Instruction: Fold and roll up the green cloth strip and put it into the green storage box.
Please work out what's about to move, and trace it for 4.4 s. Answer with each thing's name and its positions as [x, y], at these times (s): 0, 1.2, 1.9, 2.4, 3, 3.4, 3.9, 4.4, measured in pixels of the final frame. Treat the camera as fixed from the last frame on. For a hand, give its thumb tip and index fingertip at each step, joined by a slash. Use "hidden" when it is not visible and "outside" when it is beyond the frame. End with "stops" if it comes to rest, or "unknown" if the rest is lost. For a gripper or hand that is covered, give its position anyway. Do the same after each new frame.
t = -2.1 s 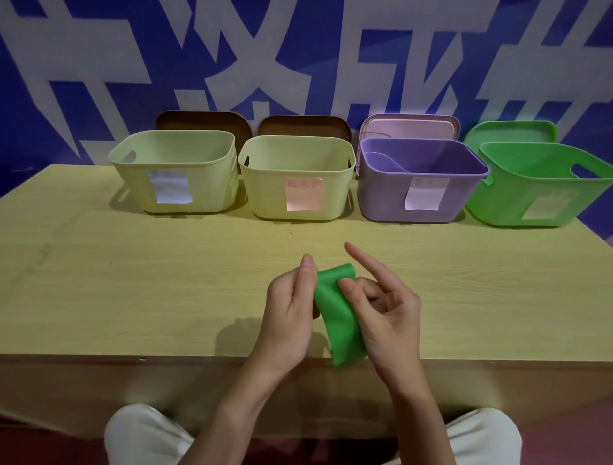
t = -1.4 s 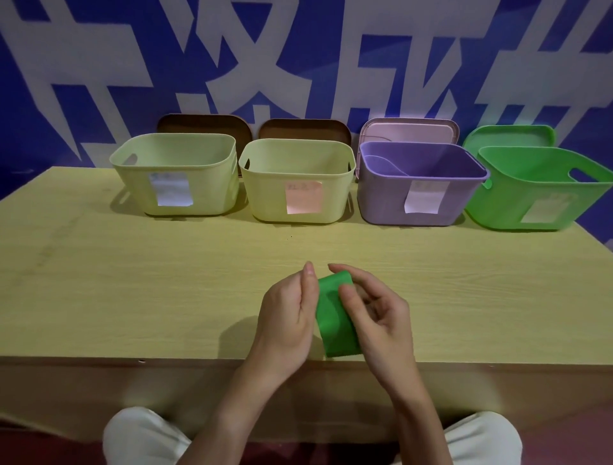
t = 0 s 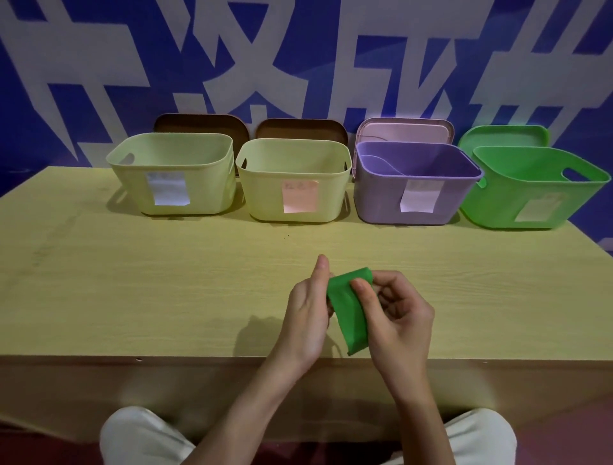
green cloth strip: [350, 307] [365, 316] [369, 316] [369, 309] [357, 278] [349, 244] [389, 178] [477, 118]
left hand: [330, 252]/[340, 299] [343, 271]/[343, 311] [358, 277]/[353, 308] [344, 272]/[354, 311] [343, 262]/[344, 286] [331, 234]/[338, 257] [370, 170]/[380, 204] [477, 113]/[470, 143]
right hand: [355, 281]/[356, 283] [372, 296]/[358, 289] [368, 296]/[361, 291] [366, 305]/[371, 273] [354, 276]/[353, 272] [353, 250]/[364, 229] [394, 178]/[390, 171] [480, 129]/[468, 118]

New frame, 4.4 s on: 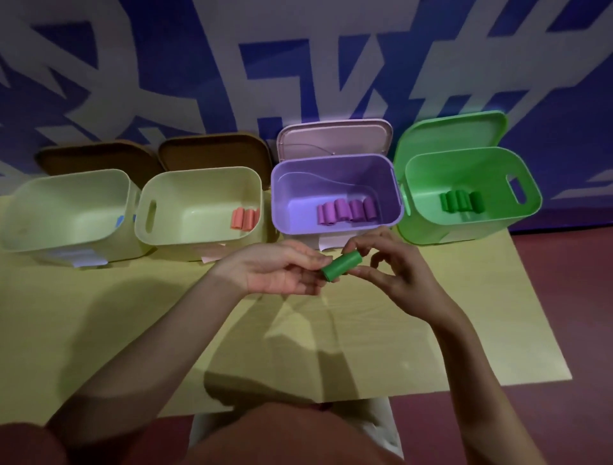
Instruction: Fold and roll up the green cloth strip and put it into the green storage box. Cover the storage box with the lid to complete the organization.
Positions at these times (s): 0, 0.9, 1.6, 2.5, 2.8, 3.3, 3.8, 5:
green cloth strip: [342, 265] [446, 200] [442, 207] [444, 202] [444, 202] [444, 202] [444, 202] hidden
green box lid: [450, 135] [450, 135] [450, 135] [453, 139] [453, 138] [464, 145] [481, 157] [464, 185]
left hand: [337, 267]/[344, 271] [444, 197]/[441, 195] [441, 202]/[438, 204] [411, 133]/[411, 131] [418, 130]/[416, 139] [421, 135]/[420, 138] [435, 156]/[418, 157] [422, 197]/[406, 187]
right hand: [348, 268]/[341, 247] [495, 178]/[522, 159] [485, 183]/[516, 167] [497, 121]/[517, 121] [501, 115]/[492, 130] [516, 133]/[513, 144] [543, 166]/[560, 157] [524, 194]/[531, 180]

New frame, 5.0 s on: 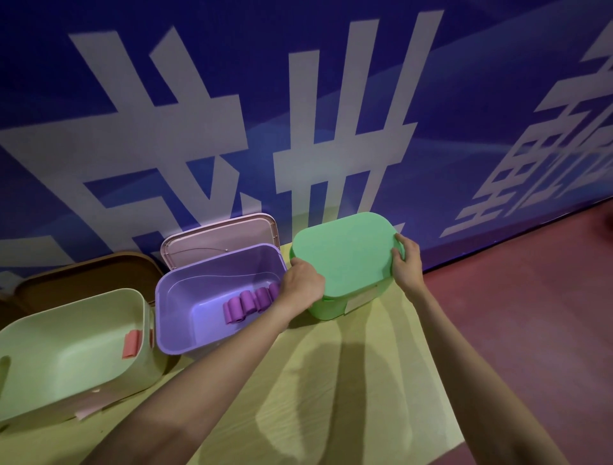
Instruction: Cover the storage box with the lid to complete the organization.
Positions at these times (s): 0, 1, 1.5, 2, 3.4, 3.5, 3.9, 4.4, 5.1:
pink box lid: [219, 240] [219, 240] [219, 240] [219, 240] [221, 239] [221, 239] [225, 247] [222, 262] [225, 287]
left hand: [309, 275]/[295, 268] [303, 284]/[286, 263] [302, 275]/[289, 247] [308, 273]/[285, 242] [168, 244]/[166, 246] [169, 246]/[170, 249] [164, 253]/[168, 259] [156, 290]/[150, 288] [162, 324]/[168, 322]
right hand: [395, 250]/[397, 236] [387, 245]/[394, 233] [345, 238]/[347, 219] [339, 236]/[340, 216] [257, 218]/[272, 214] [257, 215]/[269, 218] [266, 217]/[273, 240] [279, 271]/[286, 272] [289, 301]/[290, 297]

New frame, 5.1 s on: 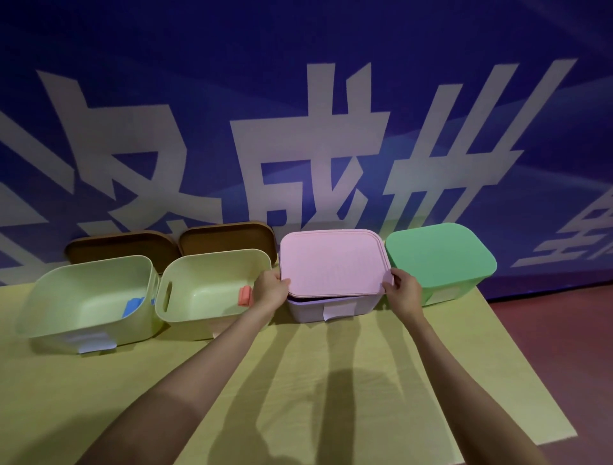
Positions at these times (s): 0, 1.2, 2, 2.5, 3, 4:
brown box lid: [227, 239] [227, 239] [227, 239] [221, 239] [213, 238] [207, 283]
left hand: [287, 280]/[289, 280] [288, 291]/[287, 295] [208, 235]/[197, 230] [181, 231]/[182, 233] [164, 225]/[172, 232] [157, 302]/[152, 288]
right hand: [387, 284]/[387, 281] [364, 279]/[376, 272] [270, 239]/[281, 225] [252, 224]/[262, 230] [244, 223]/[258, 227] [247, 294]/[254, 291]

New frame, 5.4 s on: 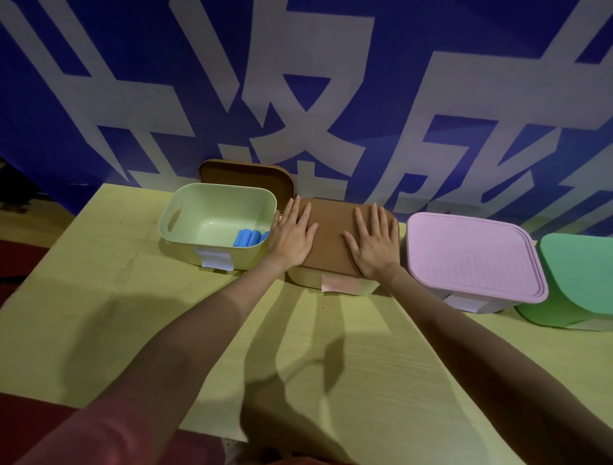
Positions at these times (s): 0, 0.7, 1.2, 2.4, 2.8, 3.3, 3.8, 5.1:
brown box lid: [248, 178] [248, 178] [246, 177] [212, 200] [210, 215] [210, 213] [213, 213] [219, 214]
left hand: [315, 222]/[306, 201] [258, 171]/[247, 157] [196, 151]/[198, 164] [157, 200]/[155, 194] [151, 227]/[153, 218] [153, 227]/[153, 214] [157, 231]/[158, 216] [189, 206]/[180, 189]
right hand: [345, 231]/[360, 208] [317, 182]/[334, 175] [285, 161]/[292, 168] [236, 212]/[251, 209] [228, 231]/[251, 222] [231, 235]/[253, 222] [226, 239]/[249, 224] [238, 209]/[256, 191]

